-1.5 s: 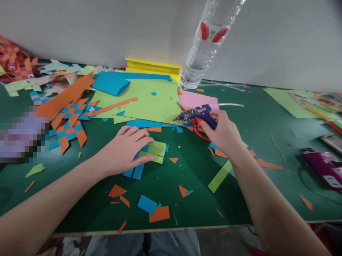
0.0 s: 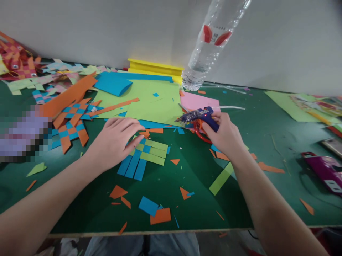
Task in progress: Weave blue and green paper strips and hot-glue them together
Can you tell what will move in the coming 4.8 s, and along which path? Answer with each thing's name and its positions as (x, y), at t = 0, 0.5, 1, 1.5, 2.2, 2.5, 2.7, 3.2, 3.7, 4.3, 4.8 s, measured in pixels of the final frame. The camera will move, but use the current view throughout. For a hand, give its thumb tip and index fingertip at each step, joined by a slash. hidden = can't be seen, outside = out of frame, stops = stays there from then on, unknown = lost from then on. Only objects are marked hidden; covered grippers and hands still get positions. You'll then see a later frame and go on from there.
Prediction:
blue and green woven paper piece: (142, 153) (142, 153) (141, 153) (142, 159) (143, 129) (152, 157) (151, 157) (151, 157) (148, 162) stops
dark blue hot glue gun: (200, 116) (201, 115) (201, 115) (201, 115) (206, 110) (208, 110) (207, 110) stops
left hand: (143, 136)/(143, 131) (145, 142)/(143, 134) (145, 155)/(144, 135) (144, 145)/(143, 135) (137, 132)/(139, 127) (150, 164)/(153, 157) (149, 165)/(148, 155) (149, 173)/(151, 160) (144, 178)/(151, 161) (145, 180)/(128, 164) (144, 180)/(129, 167)
right hand: (202, 124)/(210, 117) (204, 124)/(211, 117) (204, 124)/(212, 117) (203, 124)/(211, 117) (209, 120)/(218, 114) (211, 119)/(219, 112) (210, 119)/(218, 112) stops

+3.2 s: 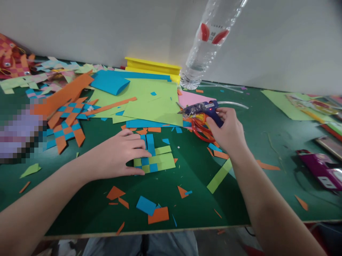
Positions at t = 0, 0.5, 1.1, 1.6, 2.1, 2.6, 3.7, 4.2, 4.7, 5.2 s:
left hand: (147, 172)/(149, 159) (141, 178)/(148, 160) (143, 179)/(126, 163) (142, 179)/(126, 166) (149, 165)/(133, 160) (156, 159)/(152, 156) (155, 161)/(154, 156) (155, 161)/(154, 157) (156, 161)/(156, 158) (159, 167)/(151, 159)

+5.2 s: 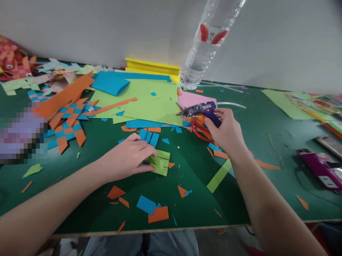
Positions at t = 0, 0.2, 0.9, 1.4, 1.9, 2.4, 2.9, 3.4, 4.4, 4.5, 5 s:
dark blue hot glue gun: (202, 110) (202, 110) (200, 112) (186, 119) (177, 126) (174, 128) (172, 129) stops
left hand: (158, 166)/(151, 159) (159, 168)/(149, 160) (153, 159)/(150, 154) (148, 147)/(145, 153) (147, 145)/(148, 144) (145, 141)/(147, 144) stops
right hand: (205, 120)/(212, 113) (205, 120)/(212, 114) (199, 122)/(210, 114) (190, 133)/(197, 118) (183, 139)/(186, 125) (180, 142)/(183, 128) stops

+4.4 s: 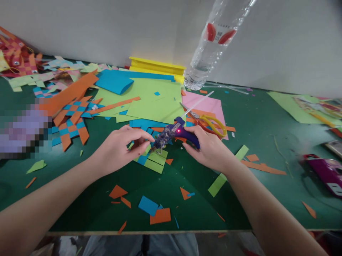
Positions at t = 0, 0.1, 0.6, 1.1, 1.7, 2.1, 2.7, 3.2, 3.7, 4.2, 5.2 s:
dark blue hot glue gun: (175, 131) (175, 131) (175, 130) (176, 129) (178, 129) (182, 130) (195, 127) (193, 133) (194, 131) (199, 127) (206, 115)
left hand: (148, 142)/(152, 144) (148, 142)/(152, 144) (148, 142)/(152, 144) (148, 142)/(152, 144) (148, 142)/(152, 144) (148, 143)/(152, 144) (148, 144)/(152, 144) (150, 144)/(153, 146) (152, 146)/(156, 144) (149, 140)/(148, 143) (149, 150)/(145, 153)
right hand: (184, 143)/(184, 131) (184, 143)/(184, 131) (185, 142)/(185, 130) (185, 142)/(186, 128) (183, 145)/(188, 127) (192, 140)/(191, 125) (205, 137)/(200, 123) (203, 141)/(199, 128) (205, 141)/(200, 128) (210, 138)/(205, 124) (208, 128)/(215, 111)

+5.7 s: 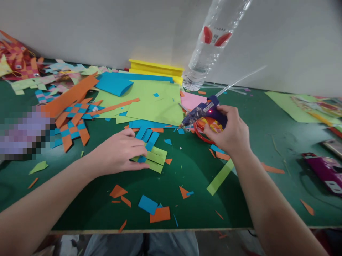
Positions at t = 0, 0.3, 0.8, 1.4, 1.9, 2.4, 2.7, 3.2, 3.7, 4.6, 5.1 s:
left hand: (152, 163)/(142, 159) (152, 162)/(141, 160) (150, 158)/(144, 164) (148, 150)/(143, 156) (148, 152)/(146, 160) (149, 179)/(132, 185) (148, 151)/(145, 155) (148, 154)/(145, 156) (149, 157)/(147, 159) (149, 156)/(146, 159) (149, 153)/(148, 155)

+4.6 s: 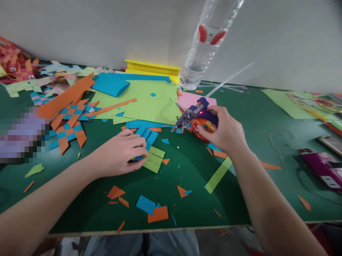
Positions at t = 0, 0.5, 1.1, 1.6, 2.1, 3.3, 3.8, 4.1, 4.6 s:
blue and green woven paper piece: (147, 151) (148, 150) (147, 149) (147, 150) (149, 155) (149, 155) (147, 156) (142, 158) (146, 153)
left hand: (146, 156)/(144, 159) (146, 153)/(146, 155) (147, 154)/(139, 131) (146, 156)/(133, 136) (147, 158)/(144, 133) (146, 152)/(149, 146) (146, 154)/(149, 150) (147, 156)/(150, 153) (148, 152)/(151, 145)

